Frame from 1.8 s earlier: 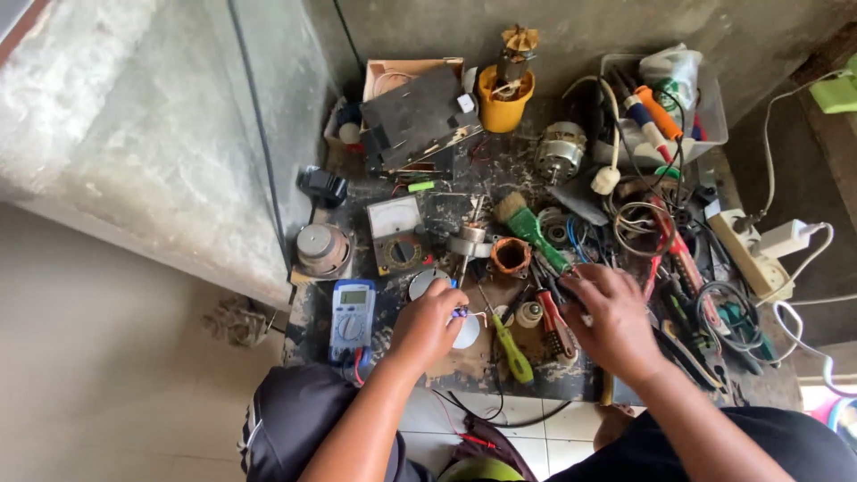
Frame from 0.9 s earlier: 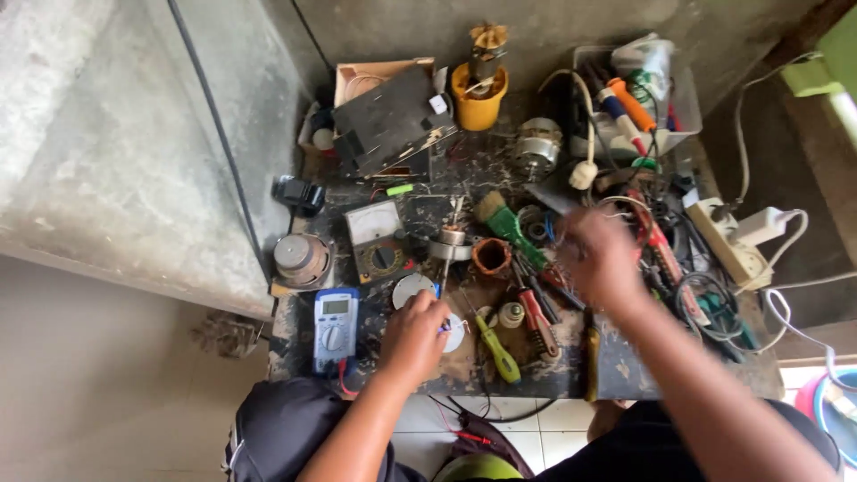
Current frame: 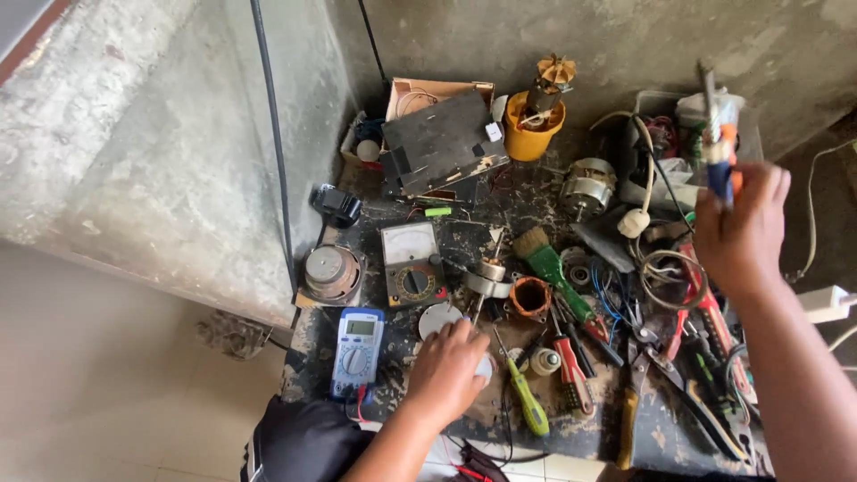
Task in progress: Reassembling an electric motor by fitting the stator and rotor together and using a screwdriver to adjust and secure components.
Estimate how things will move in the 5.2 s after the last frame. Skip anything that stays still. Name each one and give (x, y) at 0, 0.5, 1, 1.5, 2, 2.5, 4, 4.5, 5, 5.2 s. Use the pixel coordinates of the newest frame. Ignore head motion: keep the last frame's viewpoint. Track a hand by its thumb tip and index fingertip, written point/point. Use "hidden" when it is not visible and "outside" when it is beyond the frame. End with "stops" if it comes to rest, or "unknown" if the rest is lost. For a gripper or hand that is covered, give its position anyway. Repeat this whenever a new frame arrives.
orange-handled soldering iron: (726, 147) (544, 344) (512, 372) (531, 378) (526, 388) (523, 388) stops
blue and white soldering iron: (719, 177) (548, 381) (492, 341) hidden hidden hidden (449, 451) (446, 438) (448, 447) (442, 449)
left hand: (478, 374)/(484, 343) (516, 347)/(525, 319) (502, 359)/(505, 331) (527, 400)/(531, 368) (524, 392)/(528, 357) (511, 384)/(515, 360) (485, 365)/(485, 349) (455, 353)/(462, 346) (458, 361)/(465, 355) (457, 363)/(467, 357)
right hand: (714, 198)/(735, 183) (549, 393)/(567, 369) (520, 396)/(521, 361) (528, 395)/(520, 368) (525, 402)/(520, 381) (521, 401)/(523, 379) (525, 414)/(516, 379) (525, 408)/(518, 380) (528, 410)/(522, 377) (530, 407)/(527, 374)

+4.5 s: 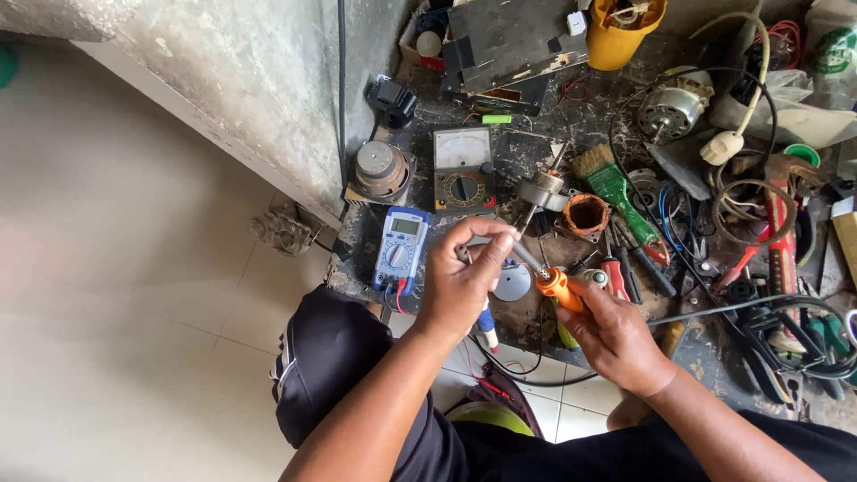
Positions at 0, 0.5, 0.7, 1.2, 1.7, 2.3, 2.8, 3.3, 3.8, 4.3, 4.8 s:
orange-handled soldering iron: (556, 285) (559, 288) (562, 288) (566, 280) (582, 281) (589, 284) (585, 282) (608, 282) (601, 291) (590, 295) (585, 306)
blue and white soldering iron: (485, 320) (487, 326) (480, 326) (497, 265) (515, 279) (510, 290) (507, 287) hidden hidden hidden hidden
left hand: (505, 240)/(513, 235) (507, 247)/(516, 242) (507, 248)/(517, 244) (525, 269)/(534, 236) (529, 292)/(549, 255) (518, 307)/(548, 263) (516, 303)/(544, 260) (529, 313)/(539, 285) (526, 315)/(536, 287) (521, 323)/(532, 293) (515, 327)/(525, 303)
right hand: (564, 316)/(561, 288) (567, 316)/(565, 287) (570, 314)/(571, 284) (570, 307)/(570, 278) (596, 298)/(592, 273) (598, 294)/(596, 273) (606, 285)/(598, 273) (632, 267)/(611, 268) (627, 276)/(610, 279) (613, 281)/(597, 281) (614, 303)/(594, 291)

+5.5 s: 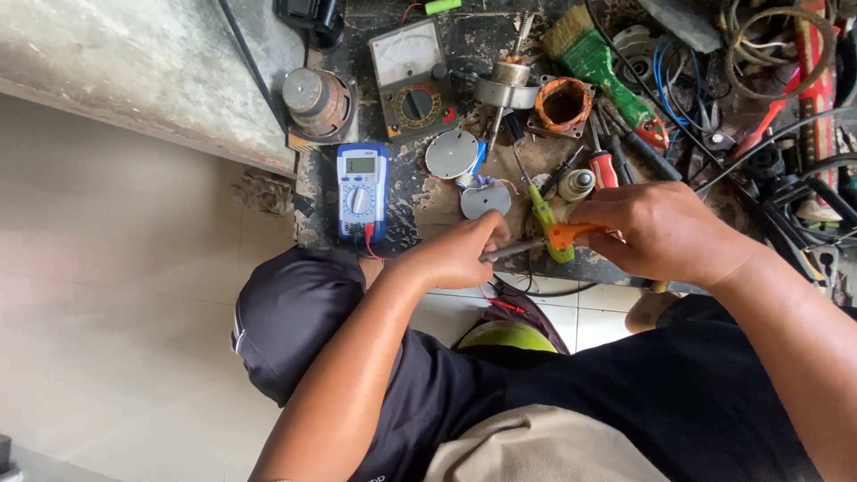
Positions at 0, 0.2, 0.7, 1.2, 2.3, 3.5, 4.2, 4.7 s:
orange-handled soldering iron: (562, 236) (562, 239) (563, 229) (553, 247) (554, 239) (562, 199) (571, 195) (569, 195)
blue and white soldering iron: hidden hidden (378, 273) (368, 276) (367, 269) (376, 248) stops
left hand: (483, 268)/(500, 247) (487, 268)/(479, 265) (479, 251)/(470, 255) (458, 267)/(457, 271) (470, 260)/(460, 265) (484, 224)/(485, 211) stops
right hand: (582, 237)/(566, 221) (585, 242)/(566, 221) (575, 235)/(570, 214) (568, 250)/(551, 232) (568, 248)/(552, 228) (586, 199)/(580, 178) (592, 197)/(586, 172) (601, 193)/(586, 173)

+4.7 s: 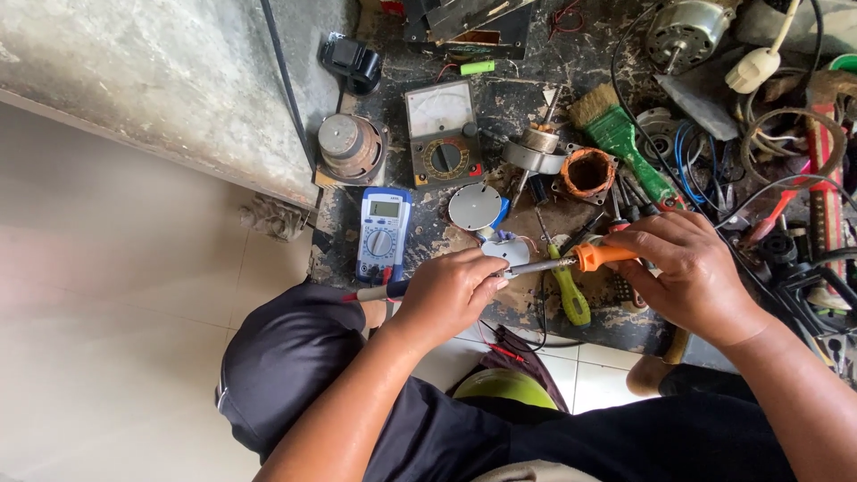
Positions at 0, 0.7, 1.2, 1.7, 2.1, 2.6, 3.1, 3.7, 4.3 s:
left hand: (502, 279)/(505, 266) (500, 286)/(500, 274) (499, 287)/(494, 282) (498, 286)/(495, 281) (498, 284)/(494, 280) (498, 283)/(494, 278) (496, 283)/(495, 276) (495, 282)/(496, 275) (497, 282)/(498, 270)

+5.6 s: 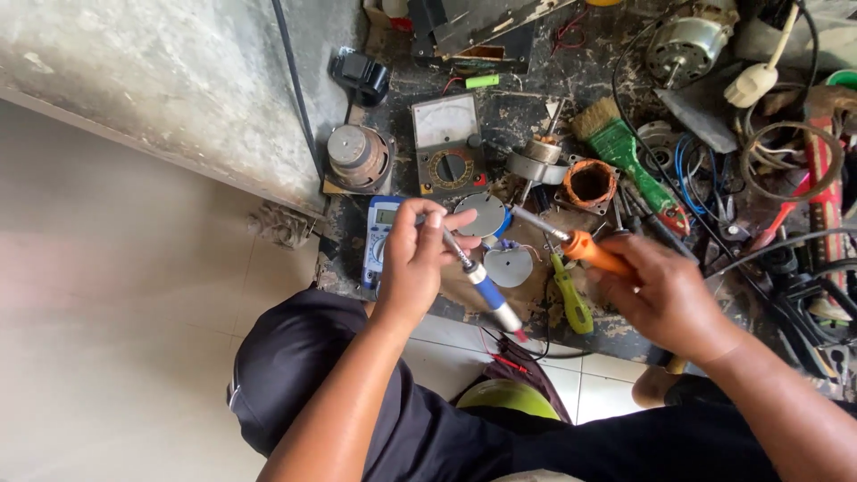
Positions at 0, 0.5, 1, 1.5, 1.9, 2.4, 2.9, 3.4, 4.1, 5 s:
orange-handled soldering iron: (583, 246) (567, 262) (749, 157) outside outside stops
blue and white soldering iron: (489, 292) (540, 264) (711, 158) outside outside stops
small blue circuit board with wires: (502, 244) hidden hidden hidden hidden hidden (513, 249) (509, 251) (501, 254) (462, 275)
left hand: (438, 214)/(443, 219) (452, 211)/(461, 210) (508, 197)/(503, 169) (530, 209)/(521, 170) (541, 216)/(528, 174) (529, 243)/(527, 213) (514, 258)/(520, 235) (505, 252)/(514, 241) (517, 257)/(509, 250) (476, 285)/(464, 272)
right hand: (599, 279)/(599, 252) (576, 290)/(575, 266) (719, 186)/(747, 171) outside (825, 142)/outside (663, 280)/(682, 246) (640, 283)/(656, 261) (639, 282)/(652, 268) (640, 285)/(647, 266) (644, 289)/(652, 268)

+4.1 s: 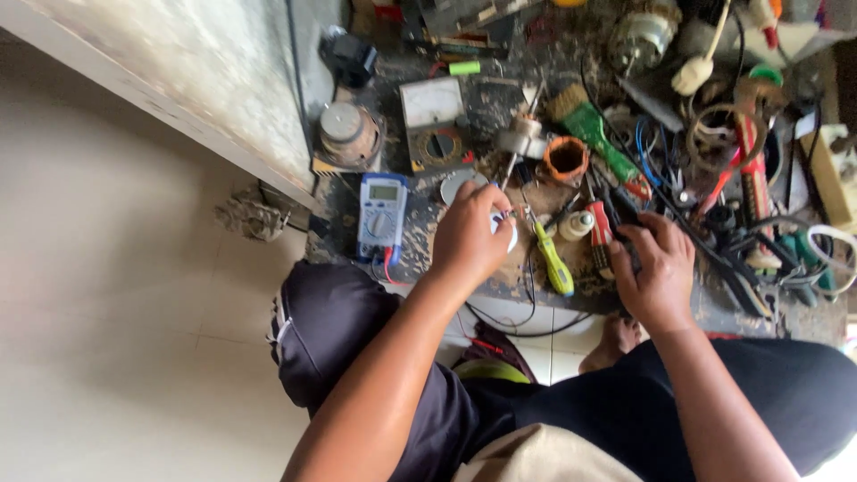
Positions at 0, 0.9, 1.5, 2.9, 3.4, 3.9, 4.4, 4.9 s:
green battery with wire lead: (463, 67) (463, 67) (463, 67) (463, 67) (467, 72) (482, 85) (550, 122) (607, 193)
small blue circuit board with wires: (497, 217) (468, 231) (473, 233) (441, 163) (450, 165) (458, 166) (467, 168) (493, 216)
left hand: (510, 221)/(502, 214) (478, 243)/(468, 230) (482, 237)/(477, 228) (424, 171)/(432, 163) (439, 165)/(452, 151) (443, 156)/(455, 149) (454, 169)/(459, 164) (493, 220)/(493, 213)
right hand: (615, 243)/(620, 227) (617, 248)/(623, 230) (615, 245)/(620, 231) (538, 126)/(529, 117) (487, 87)/(481, 56) (484, 92)/(489, 77) (563, 134)/(565, 126) (610, 202)/(617, 194)

